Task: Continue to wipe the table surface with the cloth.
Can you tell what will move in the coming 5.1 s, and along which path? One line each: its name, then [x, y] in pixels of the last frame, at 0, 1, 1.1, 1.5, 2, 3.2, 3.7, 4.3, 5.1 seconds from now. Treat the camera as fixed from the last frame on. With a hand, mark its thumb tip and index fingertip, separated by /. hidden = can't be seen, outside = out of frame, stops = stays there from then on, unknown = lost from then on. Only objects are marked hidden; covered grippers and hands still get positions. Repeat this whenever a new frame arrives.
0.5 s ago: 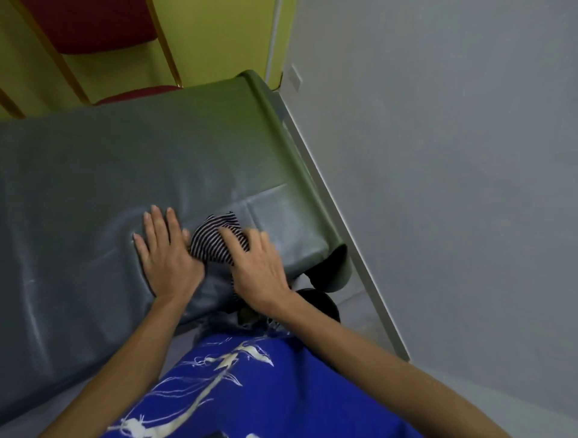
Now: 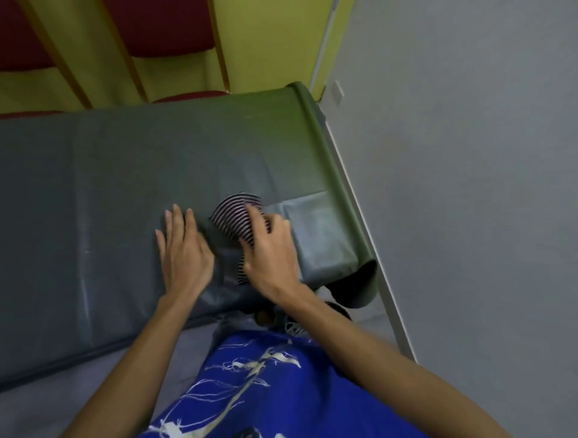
black and white striped cloth: [240, 221] [216, 218] [249, 192] [122, 287] [139, 216] [119, 120] [133, 191] [175, 227] [240, 243]
left hand: [194, 238]/[182, 212] [130, 274]/[106, 260] [132, 274]/[108, 259] [90, 300]/[52, 290] [57, 290]/[19, 284] [64, 285]/[30, 281] [64, 284]/[31, 278] [65, 286]/[30, 280] [62, 289]/[30, 282]
right hand: [247, 242]/[253, 206] [235, 229]/[224, 198] [258, 206]/[260, 176] [158, 296]/[123, 268] [145, 225]/[149, 191] [128, 124]/[124, 95] [155, 199]/[147, 172] [196, 244]/[183, 210] [241, 258]/[257, 230]

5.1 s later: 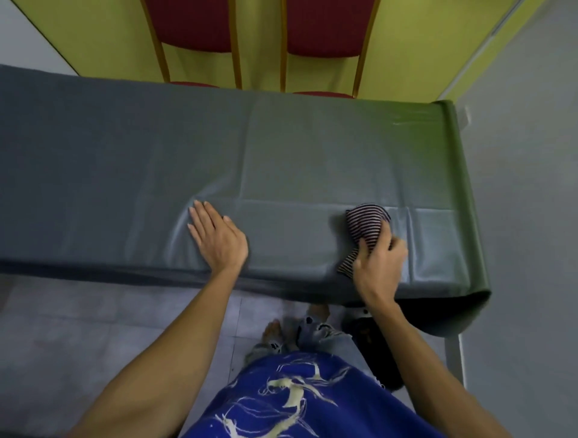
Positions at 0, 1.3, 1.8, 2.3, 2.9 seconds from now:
black and white striped cloth: [366, 230] [419, 258] [301, 240] [307, 241] [313, 244]
left hand: [222, 221]/[203, 208] [277, 249]/[266, 225] [285, 239]/[275, 223] [279, 253]/[287, 222] [282, 229]/[295, 200]
right hand: [363, 244]/[385, 224] [418, 274]/[442, 257] [318, 254]/[303, 222] [343, 261]/[327, 222] [342, 237]/[334, 208]

